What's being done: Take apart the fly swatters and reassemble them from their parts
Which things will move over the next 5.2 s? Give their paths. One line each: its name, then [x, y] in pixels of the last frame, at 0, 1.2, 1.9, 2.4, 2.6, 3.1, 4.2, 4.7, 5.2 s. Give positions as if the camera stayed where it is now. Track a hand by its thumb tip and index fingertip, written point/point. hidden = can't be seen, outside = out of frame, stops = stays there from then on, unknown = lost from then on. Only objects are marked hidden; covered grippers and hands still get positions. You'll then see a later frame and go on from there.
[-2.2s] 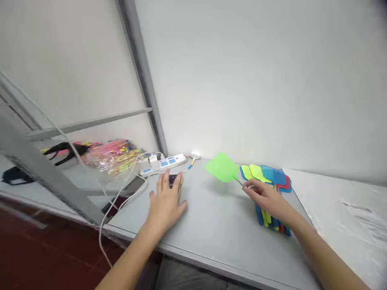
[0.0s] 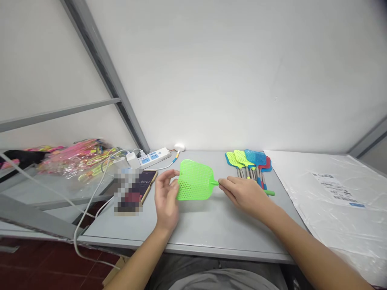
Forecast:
green swatter head: [195, 180] [193, 191] [199, 196] [197, 190] [197, 189] [196, 189] [159, 191] stops
green handle grip: [266, 193] [269, 191] [265, 191] [267, 186] [270, 182] [270, 187] [198, 187] [211, 185] [200, 195]
metal telescopic rod: [233, 186] [233, 191] [235, 191] [237, 188] [237, 184] [236, 186] [187, 195] [196, 193] [185, 197]
left hand: [177, 184]/[173, 173] [187, 182]/[187, 176] [179, 188]/[189, 181] [190, 191]/[183, 182] [188, 184]/[181, 173] [186, 182]/[187, 177] [167, 213]/[166, 200] [147, 202]/[136, 186] [134, 204]/[118, 187]
right hand: [223, 188]/[224, 190] [225, 192]/[221, 193] [224, 192]/[227, 197] [226, 189]/[226, 194] [225, 187]/[225, 188] [224, 188]/[224, 180] [183, 197]/[172, 192] [186, 197]/[182, 192] [165, 204]/[166, 192]

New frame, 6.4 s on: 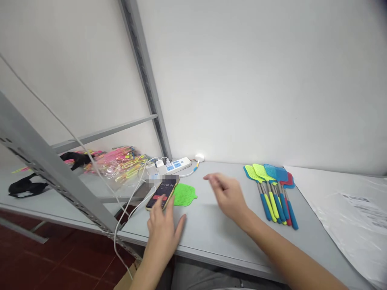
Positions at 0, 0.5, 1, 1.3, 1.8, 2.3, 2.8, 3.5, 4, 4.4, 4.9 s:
green handle grip: hidden [295, 222] [252, 201] [239, 202] [240, 197] [240, 197] [240, 197] [231, 207] stops
metal telescopic rod: hidden [316, 203] [307, 204] [302, 204] [266, 206] [241, 205] [242, 206] [223, 191] [225, 198] [233, 197] [235, 199]
left hand: [183, 213]/[175, 197] [288, 223]/[282, 233] [241, 211]/[243, 216] [231, 211]/[236, 204] [231, 211]/[230, 196] [226, 201]/[229, 198] [228, 202]/[233, 203] [229, 218]/[232, 213] [230, 219]/[233, 208] [228, 211]/[232, 197] [227, 205]/[231, 203]
right hand: [212, 181]/[205, 181] [313, 183]/[302, 191] unknown

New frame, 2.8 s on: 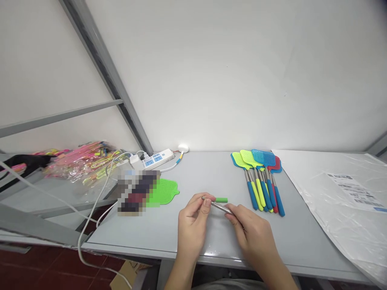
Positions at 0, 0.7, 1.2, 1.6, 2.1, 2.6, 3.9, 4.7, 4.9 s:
metal telescopic rod: [221, 207] [204, 187] [207, 195] [214, 194] [216, 195] [215, 199] stops
blue swatter head: [264, 158] [264, 158] [264, 158] [264, 158] [264, 158] [265, 158] [196, 192] [197, 223] [199, 229]
blue handle grip: hidden hidden hidden hidden hidden [277, 198] [261, 216] [279, 238] [286, 246]
metal telescopic rod: hidden hidden hidden hidden hidden [272, 178] [237, 207] [248, 206] [251, 206]
left hand: [208, 201]/[214, 200] [211, 216]/[215, 209] [213, 217]/[216, 204] [211, 208]/[216, 192] [210, 201]/[215, 197] [209, 201]/[216, 195] [171, 199]/[174, 185] [211, 260]/[185, 197] [184, 219]/[188, 224]
right hand: [230, 216]/[224, 210] [220, 187]/[213, 187] [223, 206]/[224, 189] [231, 202]/[225, 192] [264, 192]/[267, 189] [272, 189]/[272, 188] [257, 219]/[250, 208] [225, 231]/[229, 245] [225, 229]/[229, 243]

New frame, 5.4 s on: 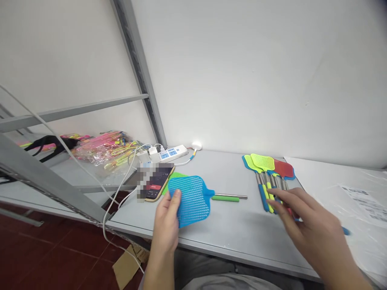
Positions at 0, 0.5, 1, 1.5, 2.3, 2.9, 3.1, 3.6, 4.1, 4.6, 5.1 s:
blue swatter head: [190, 201] [191, 190] [174, 183] [175, 184] [178, 184] stops
blue handle grip: [342, 230] [245, 184] [224, 178] [237, 175] [226, 181] [241, 198] [251, 210] [314, 240] [288, 198] [281, 198] [280, 192]
metal telescopic rod: [283, 203] [219, 195] [214, 191] [210, 188] [202, 185] [246, 184] [278, 183] [347, 203] [318, 182] [298, 181] [287, 169]
left hand: [178, 191]/[179, 183] [172, 195]/[165, 185] [187, 198]/[189, 190] [189, 198]/[190, 190] [191, 195]/[187, 186] [200, 197]/[202, 188] [250, 215]/[254, 215] [305, 236]/[303, 264] [288, 202]/[280, 216] [285, 187]/[278, 207] [282, 185]/[278, 207]
right hand: [271, 204]/[266, 193] [216, 193]/[199, 188] [197, 190]/[185, 185] [201, 188]/[200, 186] [193, 186]/[195, 184] [214, 165]/[211, 179] [277, 157]/[266, 172] [334, 170]/[339, 191] [322, 156]/[317, 169] [301, 154]/[295, 165] [284, 145]/[284, 155]

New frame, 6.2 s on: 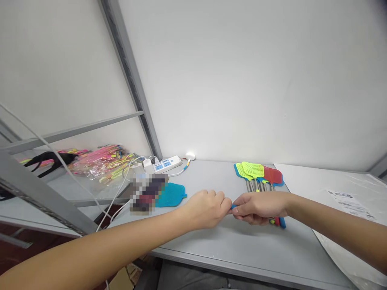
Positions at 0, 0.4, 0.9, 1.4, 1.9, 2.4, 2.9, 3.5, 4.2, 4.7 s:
metal telescopic rod: [211, 203] [211, 203] [211, 203] [211, 203] [211, 203] [211, 203] [222, 195] [224, 198] [227, 205] [227, 205]
blue handle grip: [232, 208] [227, 195] [229, 195] [240, 190] [234, 203] [229, 215] [221, 212] stops
metal telescopic rod: hidden hidden hidden hidden [246, 193] [247, 188] [248, 192] [241, 213] [240, 237] [236, 239]
left hand: [226, 209]/[221, 207] [220, 200]/[215, 199] [234, 196]/[219, 207] [241, 192]/[228, 203] [226, 195]/[216, 205] [232, 218]/[227, 217] [225, 213]/[224, 196] [222, 217]/[225, 209] stops
right hand: [233, 212]/[246, 219] [230, 201]/[240, 204] [242, 189]/[243, 196] [254, 185]/[259, 189] [251, 190]/[254, 194] [252, 189]/[257, 194] [254, 198]/[254, 198] [246, 218]/[244, 214] [240, 227]/[236, 219] [236, 228]/[234, 221]

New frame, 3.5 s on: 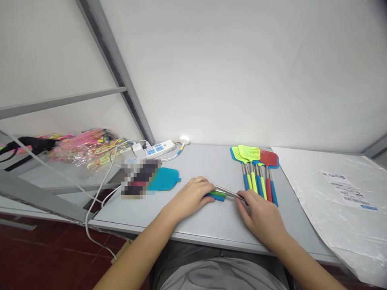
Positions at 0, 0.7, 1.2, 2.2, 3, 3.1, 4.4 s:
metal telescopic rod: [234, 196] [232, 218] [228, 220] [238, 191] [217, 175] [217, 177] [213, 177]
left hand: [216, 201]/[218, 192] [215, 202]/[217, 193] [217, 201]/[218, 193] [212, 195]/[211, 187] [200, 179]/[202, 178] [199, 179]/[202, 178] [213, 196]/[216, 178]
right hand: [239, 200]/[238, 197] [233, 209]/[229, 202] [229, 210]/[228, 203] [250, 193]/[246, 189] [228, 173]/[229, 173] [228, 177]/[228, 178] [224, 190]/[222, 186]

